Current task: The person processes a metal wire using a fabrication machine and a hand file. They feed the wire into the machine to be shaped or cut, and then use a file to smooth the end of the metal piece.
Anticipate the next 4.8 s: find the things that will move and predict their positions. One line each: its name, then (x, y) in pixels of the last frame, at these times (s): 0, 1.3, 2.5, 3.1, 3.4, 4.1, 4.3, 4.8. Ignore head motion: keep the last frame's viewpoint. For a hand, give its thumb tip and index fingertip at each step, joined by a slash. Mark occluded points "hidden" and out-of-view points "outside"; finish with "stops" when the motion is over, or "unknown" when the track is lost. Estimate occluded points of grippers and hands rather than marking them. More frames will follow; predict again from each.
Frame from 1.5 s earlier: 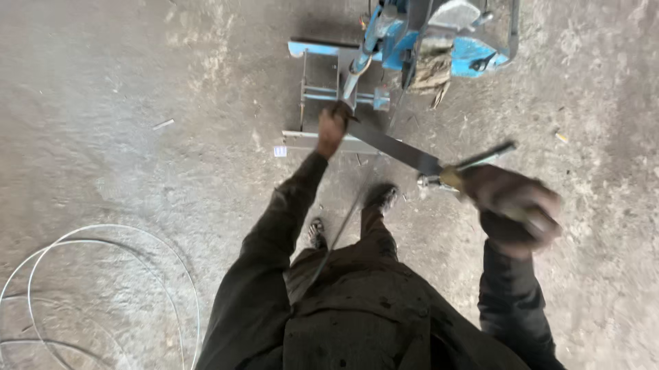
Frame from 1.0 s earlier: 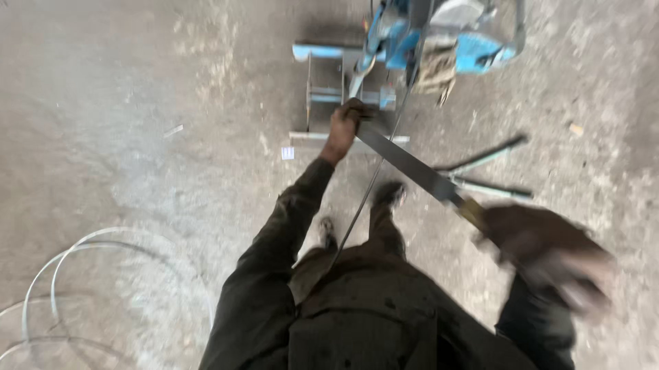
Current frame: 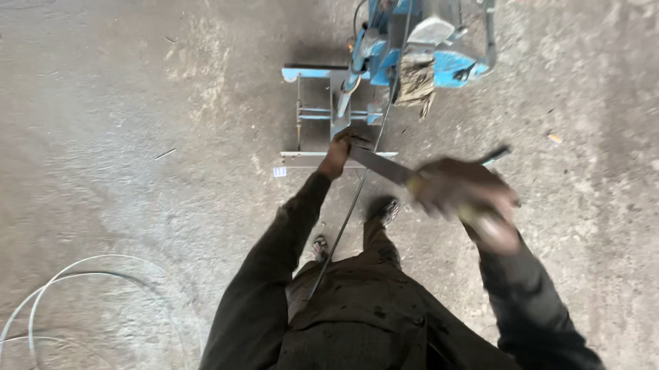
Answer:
flat hand file with wooden handle: (404, 177) (410, 155) (459, 176) (398, 161) (430, 180) (455, 204) (423, 167) (436, 175)
long metal wire: (356, 197) (356, 197) (356, 197) (356, 197) (356, 197) (356, 197) (356, 197) (344, 182)
left hand: (357, 135)/(368, 130) (359, 136)/(371, 137) (347, 125)/(359, 124) (331, 114)/(335, 102) (347, 131)/(358, 124) (342, 128)/(355, 121) (334, 108)/(343, 103) (325, 162)/(348, 158)
right hand: (495, 207)/(448, 205) (525, 174)/(485, 180) (543, 193)/(508, 191) (545, 199)/(516, 194) (546, 202)/(520, 196) (548, 209)/(526, 201) (549, 215)/(529, 205) (577, 220)/(540, 224)

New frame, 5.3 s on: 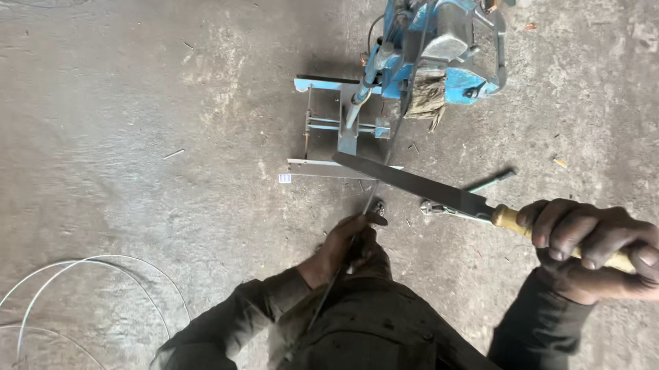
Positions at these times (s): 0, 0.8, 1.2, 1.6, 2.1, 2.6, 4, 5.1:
flat hand file with wooden handle: (468, 203) (421, 184) (419, 178) (414, 176) (423, 165) (466, 196) (408, 170) (433, 180)
left hand: (365, 206)/(385, 215) (350, 129)/(357, 130) (348, 125)/(355, 126) (351, 128)/(356, 137) (356, 135)/(362, 139) (368, 146)/(377, 155) (342, 128)/(347, 128) (369, 147)/(369, 140)
right hand: (641, 255)/(592, 251) (519, 232)/(493, 240) (523, 203)/(495, 208) (547, 233)/(521, 236) (529, 210)/(511, 210) (528, 216)/(516, 213) (519, 192)/(498, 196) (523, 200)/(500, 207)

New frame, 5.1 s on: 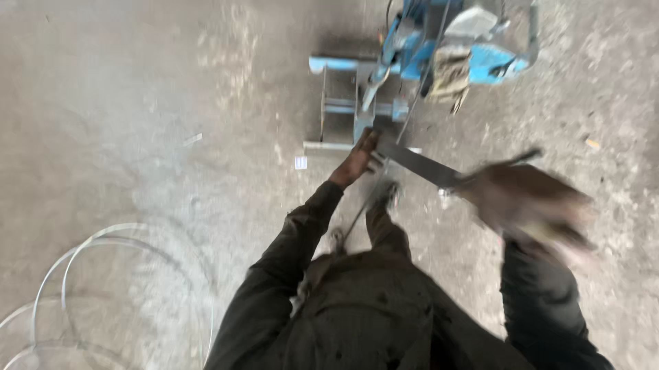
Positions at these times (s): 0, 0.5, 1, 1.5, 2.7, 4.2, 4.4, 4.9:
flat hand file with wooden handle: (443, 176) (395, 145) (396, 136) (442, 157) (423, 162) (422, 140) (486, 173) (451, 165)
left hand: (376, 140)/(376, 132) (389, 157)/(400, 164) (389, 154)/(398, 160) (396, 167)/(399, 152) (381, 153)/(394, 160) (376, 130)/(380, 146) (379, 128)/(382, 132) (361, 138)/(361, 120)
right hand: (539, 203)/(513, 208) (397, 86)/(387, 111) (424, 56)/(416, 87) (440, 109)/(422, 118) (461, 132)/(439, 138) (488, 159)/(472, 163) (548, 196)/(527, 203) (592, 231)/(559, 234)

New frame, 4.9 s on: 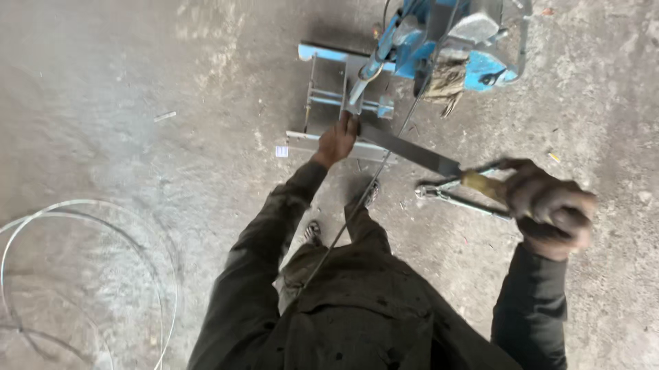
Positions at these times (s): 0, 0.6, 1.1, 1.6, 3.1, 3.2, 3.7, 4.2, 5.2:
flat hand file with wooden handle: (443, 165) (463, 199) (451, 209) (442, 176) (421, 141) (433, 171) (426, 156) (412, 136) (448, 158)
long metal wire: (369, 189) (369, 189) (369, 189) (369, 189) (372, 210) (367, 203) (357, 207) (354, 207) (386, 203)
left hand: (351, 132)/(353, 113) (347, 139)/(341, 132) (351, 140)/(342, 130) (361, 102)/(348, 87) (363, 200)/(373, 206) (360, 196)/(372, 202) (353, 197)/(364, 203) (354, 203)/(366, 210) (366, 200)/(377, 204)
right hand: (579, 236)/(547, 237) (601, 239)/(564, 252) (567, 248)/(539, 262) (452, 184)/(447, 160) (422, 152)/(429, 148) (427, 174)/(436, 170) (422, 161)/(432, 157) (419, 151)/(424, 141) (444, 164)/(453, 156)

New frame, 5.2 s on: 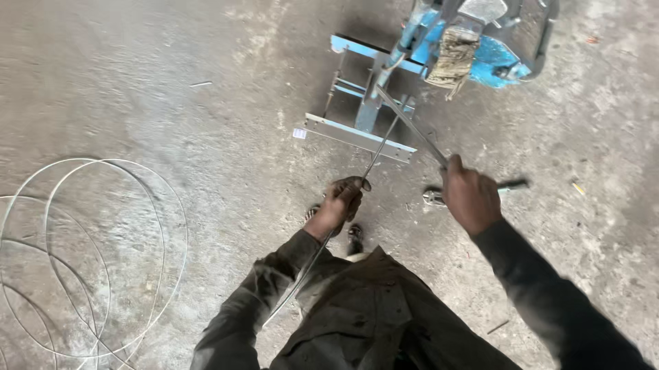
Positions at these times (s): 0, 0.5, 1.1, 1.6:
flat hand file with wooden handle: (441, 159) (424, 131) (455, 157) (442, 140)
right hand: (436, 164)/(446, 158) (440, 146)/(441, 119) (451, 162)/(457, 154) (442, 151)/(450, 143)

